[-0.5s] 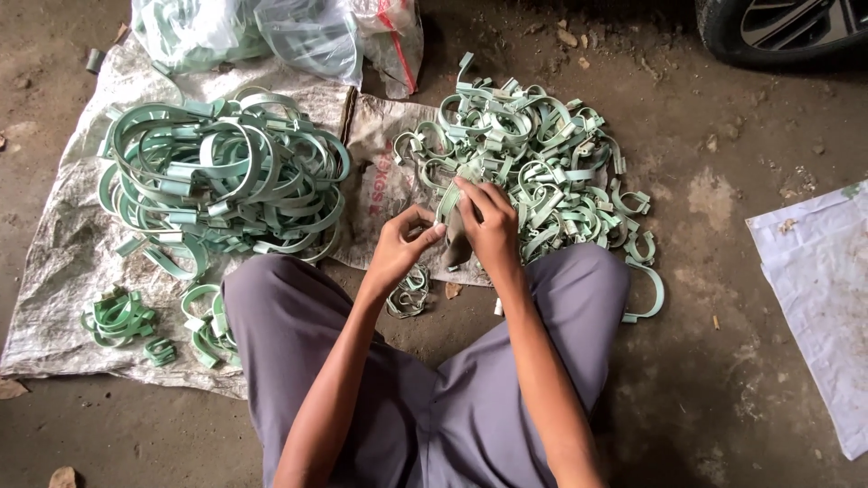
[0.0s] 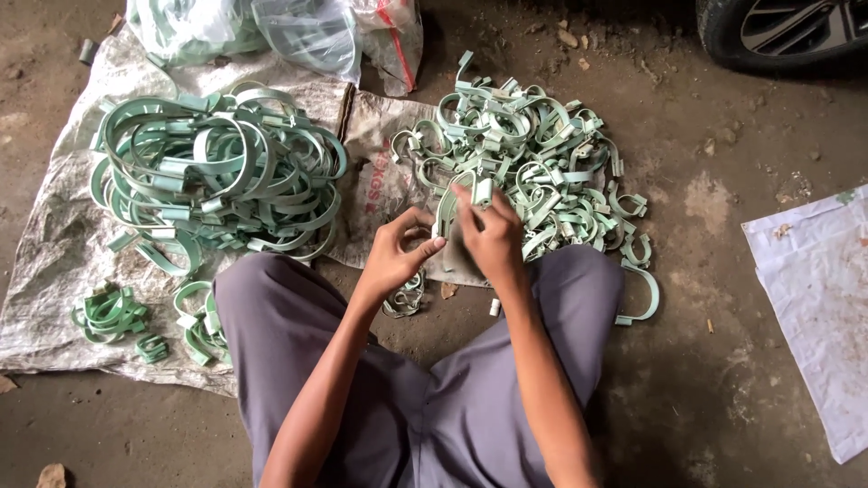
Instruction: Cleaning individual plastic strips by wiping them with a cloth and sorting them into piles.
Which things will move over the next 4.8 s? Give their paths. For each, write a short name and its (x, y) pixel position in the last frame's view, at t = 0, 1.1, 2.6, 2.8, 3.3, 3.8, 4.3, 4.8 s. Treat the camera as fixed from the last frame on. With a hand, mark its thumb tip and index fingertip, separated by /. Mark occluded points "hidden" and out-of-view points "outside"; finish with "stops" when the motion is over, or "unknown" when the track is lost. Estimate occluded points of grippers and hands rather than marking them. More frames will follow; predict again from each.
small gray-brown wiping cloth: (458, 240) (472, 236) (448, 254) (455, 236) (462, 240) (457, 243) (465, 239) (450, 246)
left hand: (446, 240)/(440, 229) (468, 232)/(450, 234) (453, 217)/(442, 229) (455, 217)/(445, 235) (457, 216)/(446, 241) (455, 221)/(443, 236) (465, 223)/(451, 234) (449, 217)/(445, 219)
right hand: (459, 207)/(450, 197) (469, 190)/(462, 183) (444, 202)/(437, 194) (447, 208)/(438, 197) (463, 198)/(455, 188) (450, 206)/(442, 198) (468, 196)/(457, 183) (459, 190)/(449, 180)

